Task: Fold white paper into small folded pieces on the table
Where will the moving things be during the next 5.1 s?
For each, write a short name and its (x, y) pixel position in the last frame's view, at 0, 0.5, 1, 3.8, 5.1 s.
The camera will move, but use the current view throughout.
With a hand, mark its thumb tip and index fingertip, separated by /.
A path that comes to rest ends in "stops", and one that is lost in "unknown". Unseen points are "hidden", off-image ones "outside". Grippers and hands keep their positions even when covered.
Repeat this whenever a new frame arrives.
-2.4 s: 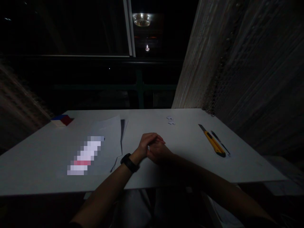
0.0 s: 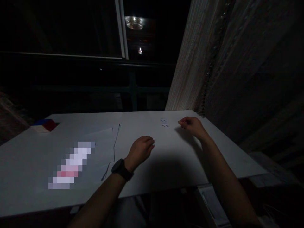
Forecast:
black pen: hidden (206, 136) hidden (154, 124) (157, 123)
left hand: (153, 146)/(156, 144) (153, 149)/(153, 150) (152, 152)/(154, 151) (157, 152)/(161, 148) (159, 153)/(163, 144)
right hand: (179, 124)/(180, 125) (208, 141)/(207, 137) unknown

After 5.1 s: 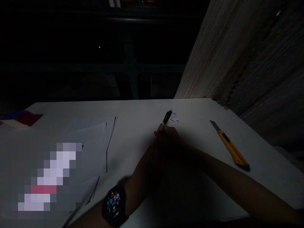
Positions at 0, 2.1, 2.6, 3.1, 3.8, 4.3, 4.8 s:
black pen: (165, 122) (163, 123) (164, 123) (178, 125) (260, 140) hidden hidden
right hand: (156, 133)/(161, 136) (156, 135)/(160, 136) (156, 134)/(161, 136) (161, 124)/(161, 124) (266, 130)/(262, 127) (233, 135)/(231, 132) (221, 131)/(221, 131)

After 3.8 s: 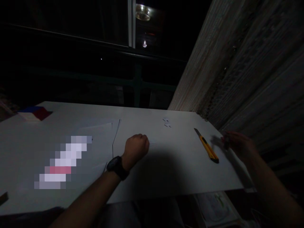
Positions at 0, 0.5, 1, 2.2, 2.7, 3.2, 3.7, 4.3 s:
small folded white paper piece: (152, 144) (154, 142) (151, 143) (169, 129) stops
black pen: (225, 142) hidden hidden (215, 150) stops
left hand: (148, 140)/(145, 143) (151, 142)/(148, 144) (144, 137)/(142, 139) (144, 141)/(142, 143) (146, 145)/(145, 147) (147, 144)/(145, 146) (106, 154)/(101, 145) (72, 173)/(48, 165)
right hand: (229, 135)/(227, 133) (211, 140)/(210, 138) (202, 135)/(202, 136) (169, 128)/(168, 121) (168, 133)/(167, 123) (168, 127)/(167, 119) (145, 135)/(143, 134) (107, 145)/(109, 143)

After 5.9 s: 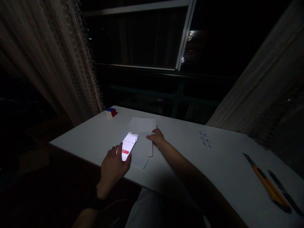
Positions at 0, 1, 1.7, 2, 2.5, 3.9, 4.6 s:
square white paper sheet: (143, 135) (161, 135) (194, 149) (197, 149) (200, 151) (204, 152) (207, 162)
left hand: (129, 155)/(124, 143) (129, 153)/(123, 143) (176, 130)/(173, 131) (176, 133)/(174, 138) (175, 134)/(173, 135) (177, 144)/(177, 140) (178, 145)/(179, 141)
right hand: (147, 137)/(152, 132) (169, 135)/(170, 137) (201, 145)/(200, 147) (204, 144)/(201, 146) (206, 152)/(201, 150) (214, 159)/(205, 149) (211, 159)/(202, 151)

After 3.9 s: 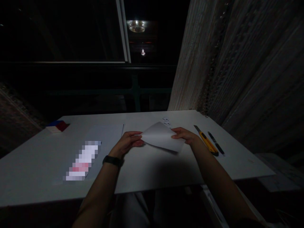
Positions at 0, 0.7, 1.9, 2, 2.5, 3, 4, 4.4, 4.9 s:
square white paper sheet: (161, 137) (164, 145) (158, 139) (159, 140) (159, 139) (161, 138) (157, 137) (158, 138) (154, 137)
left hand: (142, 138)/(142, 134) (142, 138)/(144, 134) (151, 137)/(152, 132) (151, 137)/(153, 132) (151, 136)/(152, 131) (152, 137)/(153, 131) (147, 134)/(150, 130) (150, 135)/(149, 128) (146, 133)/(148, 128)
right hand: (173, 139)/(167, 133) (171, 141)/(164, 136) (155, 136)/(157, 127) (155, 136)/(157, 128) (156, 137)/(158, 129) (157, 137)/(159, 125) (156, 124)/(156, 124) (154, 126)/(154, 126) (152, 126)/(152, 127)

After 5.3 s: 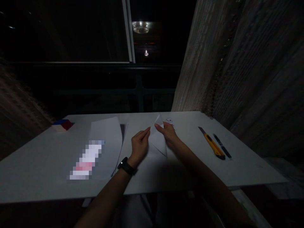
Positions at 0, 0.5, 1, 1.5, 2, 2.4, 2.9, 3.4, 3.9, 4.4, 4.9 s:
square white paper sheet: (159, 137) (158, 137) (158, 137) (160, 139) (158, 141) (157, 142) (158, 142) (158, 143) (157, 144) stops
right hand: (156, 126)/(156, 127) (158, 123)/(157, 126) (161, 120)/(162, 122) (158, 123)/(160, 125) (154, 126)/(157, 128) (154, 126)/(156, 128) (154, 126)/(156, 128) (154, 127)/(157, 128) (155, 126)/(157, 127) (156, 126)/(159, 127) (157, 125)/(160, 126)

